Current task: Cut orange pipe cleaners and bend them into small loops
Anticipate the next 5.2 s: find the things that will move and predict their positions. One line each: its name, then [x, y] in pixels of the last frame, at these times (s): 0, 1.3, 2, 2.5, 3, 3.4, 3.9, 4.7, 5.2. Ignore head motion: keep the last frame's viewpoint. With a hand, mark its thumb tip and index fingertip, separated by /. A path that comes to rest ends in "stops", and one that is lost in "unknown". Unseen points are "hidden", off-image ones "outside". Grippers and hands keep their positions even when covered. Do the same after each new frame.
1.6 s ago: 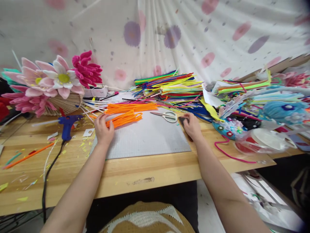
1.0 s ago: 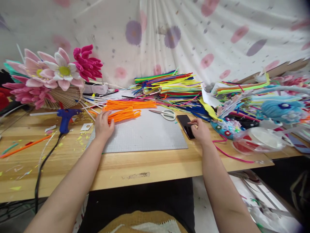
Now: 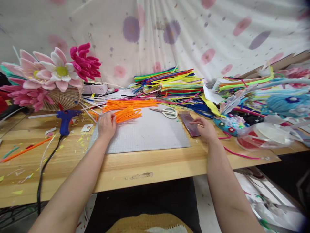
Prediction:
short orange pipe cleaner: hidden [112, 117] [137, 125] [140, 123] [132, 122] [126, 117] [125, 118] [134, 121] [138, 117]
left hand: [115, 118]/[115, 116] [112, 119]/[112, 121] [133, 127]/[134, 126] [140, 119]/[141, 123] [133, 118]/[135, 121] [131, 115]/[128, 122] [129, 115]/[127, 122] [138, 126]/[138, 124] [141, 123]/[142, 125]
right hand: [199, 128]/[194, 122] [204, 127]/[200, 123] [140, 127]/[141, 127] [139, 119]/[141, 121] [161, 114]/[161, 115] [197, 125]/[194, 118] [198, 126]/[195, 120] [134, 120]/[136, 122] [140, 118]/[142, 117]

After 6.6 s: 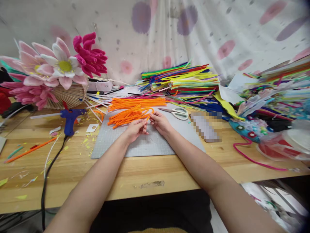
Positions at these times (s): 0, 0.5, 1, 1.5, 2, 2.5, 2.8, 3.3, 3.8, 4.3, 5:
short orange pipe cleaner: [149, 115] [150, 119] [147, 119] [146, 121] [146, 120] [147, 121] [148, 121] [149, 120] [149, 123] [149, 120] [160, 123]
left hand: [148, 120]/[147, 124] [144, 120]/[150, 123] [149, 124]/[150, 125] [151, 127]/[151, 127] [151, 129]/[151, 128] [153, 130]/[149, 130] [154, 130]/[152, 128] [153, 129]/[153, 126] [154, 131]/[154, 129] [153, 125]/[153, 126] [134, 119]/[132, 116]
right hand: [149, 115]/[152, 116] [151, 120]/[154, 119] [147, 120]/[151, 121] [146, 122]/[150, 122] [144, 123]/[150, 123] [149, 117]/[152, 118] [146, 113]/[151, 116] [148, 113]/[145, 116] [147, 114]/[146, 117] [148, 114]/[147, 115] [160, 111]/[158, 111]

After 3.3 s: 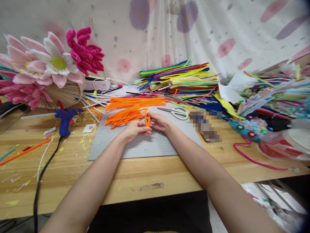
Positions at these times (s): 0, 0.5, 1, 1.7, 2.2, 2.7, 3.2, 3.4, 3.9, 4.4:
short orange pipe cleaner: [148, 120] [148, 123] [148, 120] [159, 123] stops
left hand: [152, 129]/[152, 127] [153, 131]/[153, 129] [152, 125]/[152, 126] [132, 119]/[131, 116] [131, 118]/[131, 118] [133, 118]/[132, 115] [135, 115]/[137, 114] [140, 117]/[141, 112] [144, 119]/[146, 119] [147, 121]/[146, 123]
right hand: [147, 113]/[144, 116] [145, 114]/[145, 117] [147, 114]/[146, 115] [159, 111]/[158, 110] [148, 119]/[146, 114] [145, 122]/[144, 119] [145, 117]/[145, 111] [147, 114]/[147, 115] [148, 111]/[146, 115] [160, 112]/[161, 107]

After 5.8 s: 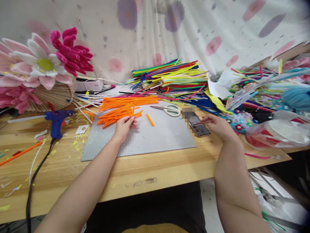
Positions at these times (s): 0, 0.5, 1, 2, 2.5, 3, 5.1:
right hand: [207, 125]/[200, 122] [207, 122]/[200, 118] [208, 124]/[200, 118] [202, 116]/[200, 115] [205, 123]/[199, 119] [208, 124]/[202, 123] [210, 124]/[217, 116]

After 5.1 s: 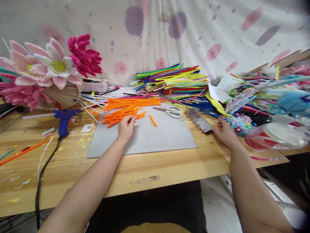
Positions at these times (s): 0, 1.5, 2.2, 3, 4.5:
short orange pipe cleaner: [134, 113] [140, 113] [141, 117] [143, 119] [137, 110]
left hand: [135, 117]/[136, 119] [142, 120]/[142, 118] [144, 125]/[144, 123] [147, 125]/[146, 124] [139, 116]/[138, 116]
right hand: [211, 126]/[218, 118] [142, 113]/[145, 114] [143, 115]/[145, 117] [142, 112]/[144, 113] [195, 113]/[190, 104]

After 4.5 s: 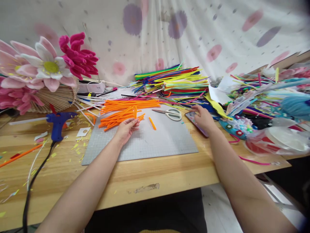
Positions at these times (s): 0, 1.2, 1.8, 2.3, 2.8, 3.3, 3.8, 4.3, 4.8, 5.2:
short orange pipe cleaner: [135, 113] [135, 113] [135, 113] [140, 116] [145, 120] [145, 117] [145, 118] [145, 119] [152, 123] [152, 123]
left hand: [138, 120]/[136, 119] [139, 120]/[136, 120] [138, 120]/[137, 120] [142, 123]/[139, 122] [144, 128]/[144, 127] [144, 125]/[144, 124] [144, 125]/[144, 125] [145, 126]/[144, 125] [123, 120]/[124, 119] [121, 120]/[122, 118]
right hand: [195, 116]/[190, 107] [205, 124]/[198, 116] [204, 125]/[197, 118] [180, 115]/[179, 113] [147, 115]/[148, 118] [211, 124]/[216, 123] [211, 124]/[214, 123] [141, 121]/[142, 124] [156, 113]/[160, 116] [153, 115]/[154, 114]

